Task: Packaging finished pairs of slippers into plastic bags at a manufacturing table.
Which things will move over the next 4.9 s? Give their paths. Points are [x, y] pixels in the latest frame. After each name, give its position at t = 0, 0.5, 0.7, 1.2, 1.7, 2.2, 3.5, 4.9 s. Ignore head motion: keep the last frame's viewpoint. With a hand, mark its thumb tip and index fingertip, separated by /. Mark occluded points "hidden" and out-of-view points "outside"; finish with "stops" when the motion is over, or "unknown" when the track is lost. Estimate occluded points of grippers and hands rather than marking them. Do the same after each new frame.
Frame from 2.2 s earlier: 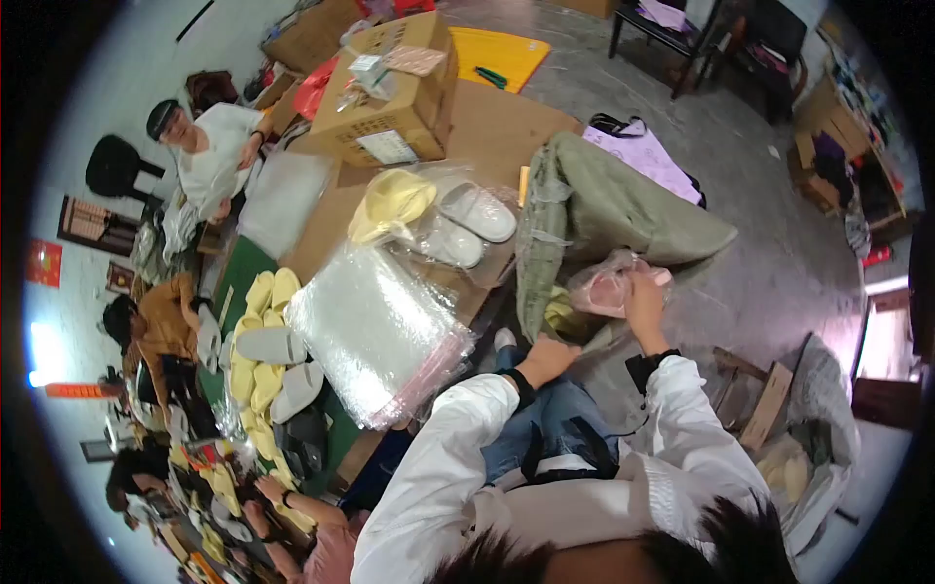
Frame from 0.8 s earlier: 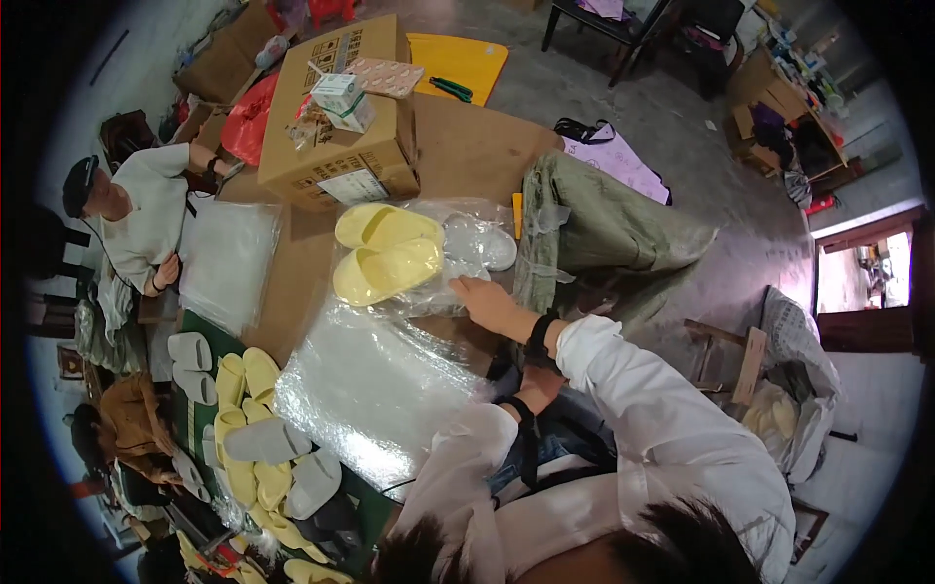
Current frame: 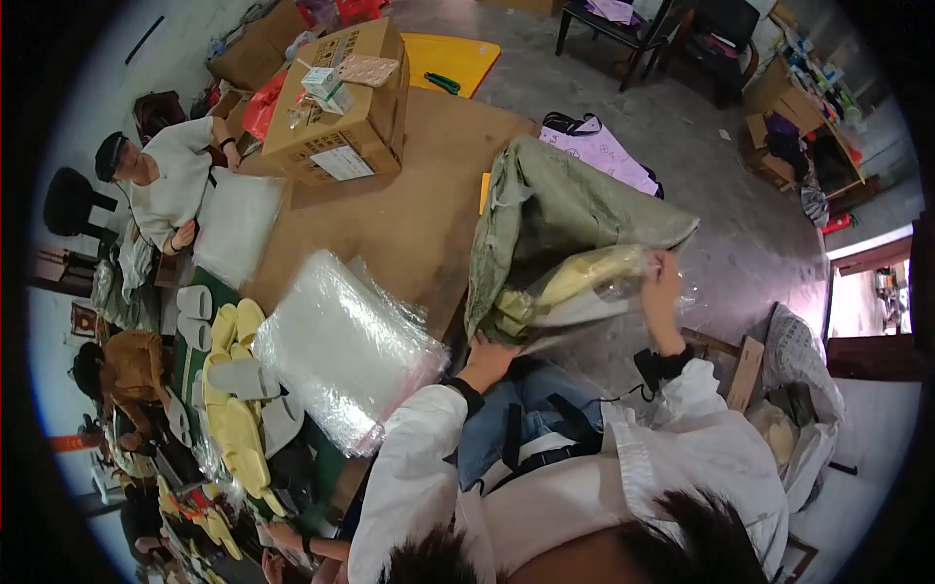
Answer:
bagged yellow and grey slipper pairs: [587, 285] [538, 298] [536, 315] hidden hidden hidden hidden hidden
green woven sack: [562, 234] [583, 243] [576, 244] [552, 276] [508, 263] stops
pair of yellow slippers: [234, 431] [234, 431] [234, 431] [234, 431] [234, 431] [256, 429] [344, 342] [359, 347]
clear plastic bag: hidden hidden hidden hidden hidden hidden [336, 345] [357, 353]
left hand: [505, 357]/[520, 345] [506, 362]/[522, 351] [506, 353]/[518, 345] [494, 359]/[498, 348] [288, 440]/[272, 435] [261, 429]/[255, 424] [385, 417]/[379, 407] [398, 425]/[386, 398]
right hand: [650, 265]/[652, 254] [564, 303]/[566, 278] [565, 338]/[578, 332] [532, 321]/[537, 313] [368, 396]/[350, 382] [368, 398]/[357, 381] [356, 362]/[352, 350] [380, 362]/[372, 345]

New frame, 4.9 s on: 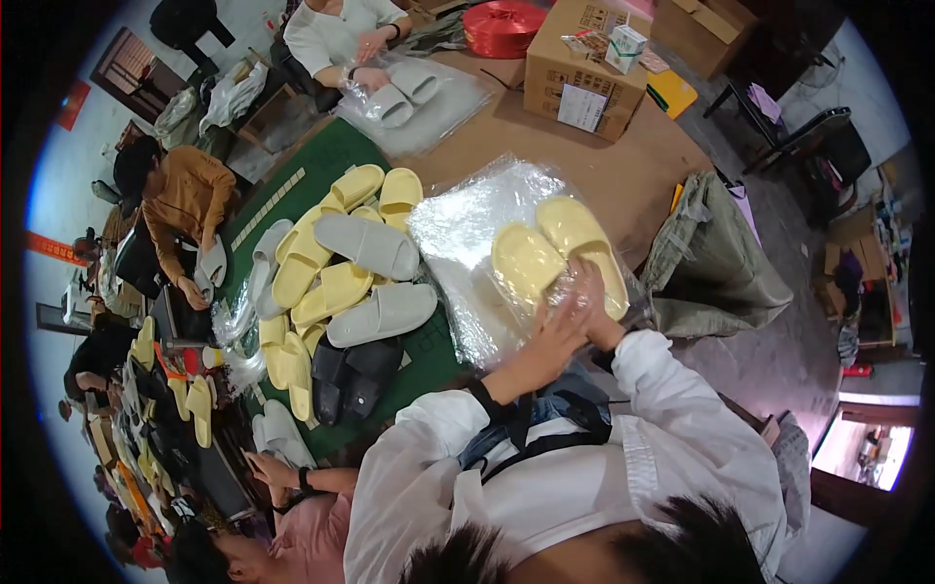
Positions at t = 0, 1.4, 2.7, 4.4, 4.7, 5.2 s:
pair of yellow slippers: [558, 263] [514, 252] [601, 179] [611, 194] stops
pair of grey slippers: [374, 280] [374, 280] [374, 280] [363, 235] [392, 220] [498, 250]
clear plastic bag: [555, 267] [519, 258] [609, 190] [616, 205] stops
left hand: [566, 353]/[593, 317] [519, 525]/[521, 521] [491, 452]/[492, 446] [392, 279]/[369, 236] [421, 240]/[389, 211] [496, 243]/[470, 244]
right hand: [560, 288]/[561, 268] [546, 294]/[533, 267] [653, 156]/[634, 162] [533, 321]/[522, 292] [527, 335]/[508, 318] [552, 299]/[545, 290]

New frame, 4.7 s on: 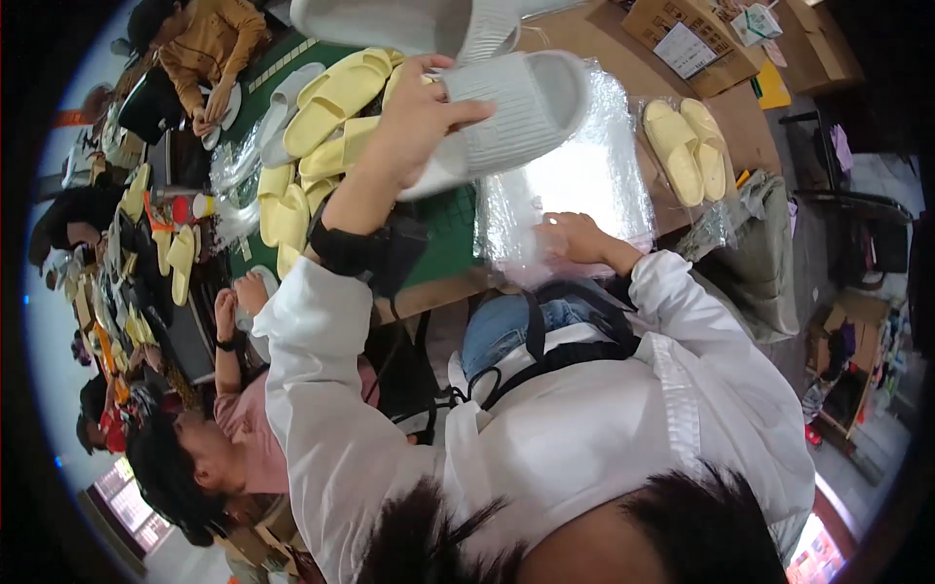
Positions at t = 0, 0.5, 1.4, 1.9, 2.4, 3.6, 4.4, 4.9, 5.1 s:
pair of grey slippers: [460, 80] [556, 153] [553, 154] [553, 154] [545, 176] [554, 137] [630, 270] [629, 228] [617, 199]
clear plastic bag: hidden hidden hidden hidden hidden [543, 164] [551, 154] [553, 159] [576, 164]
left hand: [488, 114]/[453, 71] [557, 145]/[524, 136] [495, 206]/[506, 180] [527, 231]/[535, 223] [516, 235]/[520, 212] [542, 264]/[555, 242] [541, 221]/[543, 212] [582, 215]/[596, 199] [605, 235]/[628, 223]
right hand: [552, 252]/[537, 227] [591, 224]/[585, 212] [474, 483]/[460, 468] [525, 287]/[509, 283] [578, 178]/[550, 156] [547, 160]/[551, 137] [650, 281]/[636, 269] [617, 245]/[621, 237] [608, 225]/[614, 217]

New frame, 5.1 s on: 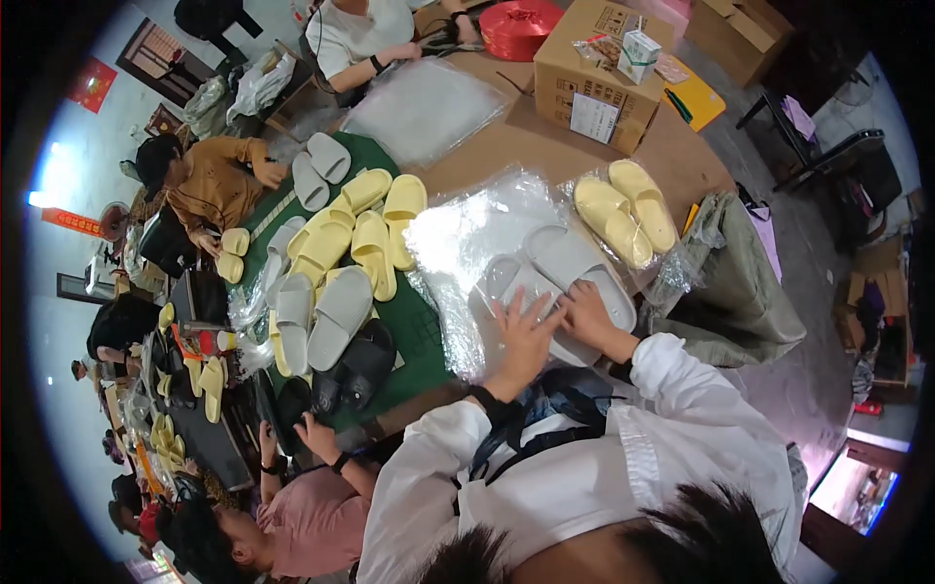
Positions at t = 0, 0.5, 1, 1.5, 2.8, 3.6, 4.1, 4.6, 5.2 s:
pair of grey slippers: [558, 289] [531, 233] [594, 185] [606, 185] stops
pair of grey slippers: [321, 318] [321, 318] [321, 318] [321, 318] [334, 282] [508, 267] [504, 269] [583, 373] [546, 331]
clear plastic bag: [511, 270] [526, 242] [597, 208] [610, 196] stops
left hand: [547, 327]/[563, 311] [521, 339]/[519, 300] [616, 319]/[622, 276] [413, 318]/[391, 306] [355, 277]/[343, 266] [524, 356]/[525, 348] [526, 365]/[528, 349] [509, 334]/[515, 306] [516, 348]/[529, 330]
right hand: [555, 316]/[560, 306] [541, 248]/[545, 238] [612, 193]/[605, 184] [663, 246]/[668, 237] [509, 334]/[497, 314] [532, 305]/[529, 291] [507, 281]/[509, 255] [610, 377]/[592, 354] [545, 356]/[550, 331]

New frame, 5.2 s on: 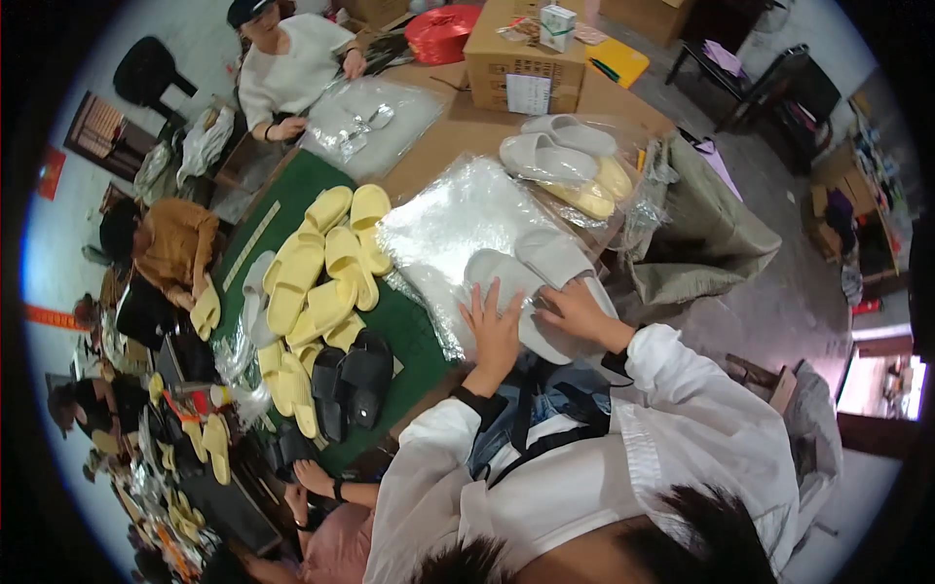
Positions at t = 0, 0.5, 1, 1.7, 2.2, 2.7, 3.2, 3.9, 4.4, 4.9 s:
pair of yellow slippers: [596, 187] [596, 187] [596, 187] [596, 187] [596, 187] [596, 187] [590, 200] [655, 247] [737, 285] [673, 268]
pair of grey slippers: [557, 147] [557, 147] [557, 147] [557, 147] [557, 147] [557, 147] [547, 167] [638, 201] [721, 260] [669, 245]
pair of grey slippers: [538, 289] [529, 239] [686, 282] [723, 291] [707, 256] [685, 271] hidden hidden [643, 266] hidden
clear plastic bag: [603, 200] [603, 200] [603, 200] [603, 200] [603, 200] [603, 200] [588, 214] [660, 255] [725, 291] [686, 290]
clear plastic bag: [562, 158] [562, 158] [562, 158] [562, 158] [562, 158] [562, 158] [553, 178] [644, 203] [723, 261] [664, 261]
clear plastic bag: [475, 255] [513, 225] [681, 292] [719, 304] [708, 265] [682, 280] hidden hidden [642, 268] hidden
left hand: [513, 315]/[521, 293] [512, 334]/[498, 299] [667, 328]/[684, 306] [716, 332]/[730, 307] [613, 306]/[610, 301] [616, 312]/[612, 312] [624, 306]/[615, 307] [635, 294]/[635, 285] [619, 309]/[629, 306] [611, 305]/[627, 299]
right hand: [542, 317]/[541, 292] [537, 275]/[544, 260] [695, 285]/[705, 265] [746, 332]/[753, 316] [738, 308]/[745, 295] [690, 281]/[689, 260] [608, 191]/[633, 205] [721, 229]/[712, 219] [752, 263]/[743, 254] [720, 259]/[717, 256]

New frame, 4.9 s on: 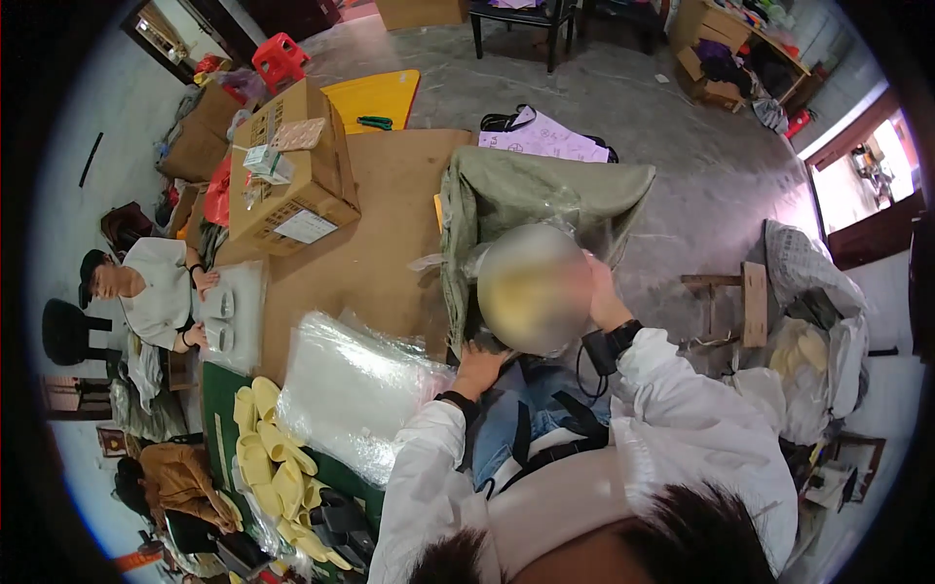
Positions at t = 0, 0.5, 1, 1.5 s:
green woven sack: [544, 204] [532, 237] [519, 226] [515, 239]
pair of grey slippers: [529, 251] [494, 285] [494, 285] hidden
clear plastic bag: [552, 311] [532, 313] [537, 307] hidden
clear plastic bag: [528, 277] [495, 292] [495, 292] hidden
left hand: [492, 364]/[506, 346] [496, 363]/[513, 348] [512, 337]/[512, 335] [486, 379]/[479, 372]
right hand: [573, 254]/[567, 255] [529, 307]/[541, 294] [552, 308]/[563, 300] [493, 313]/[497, 306]

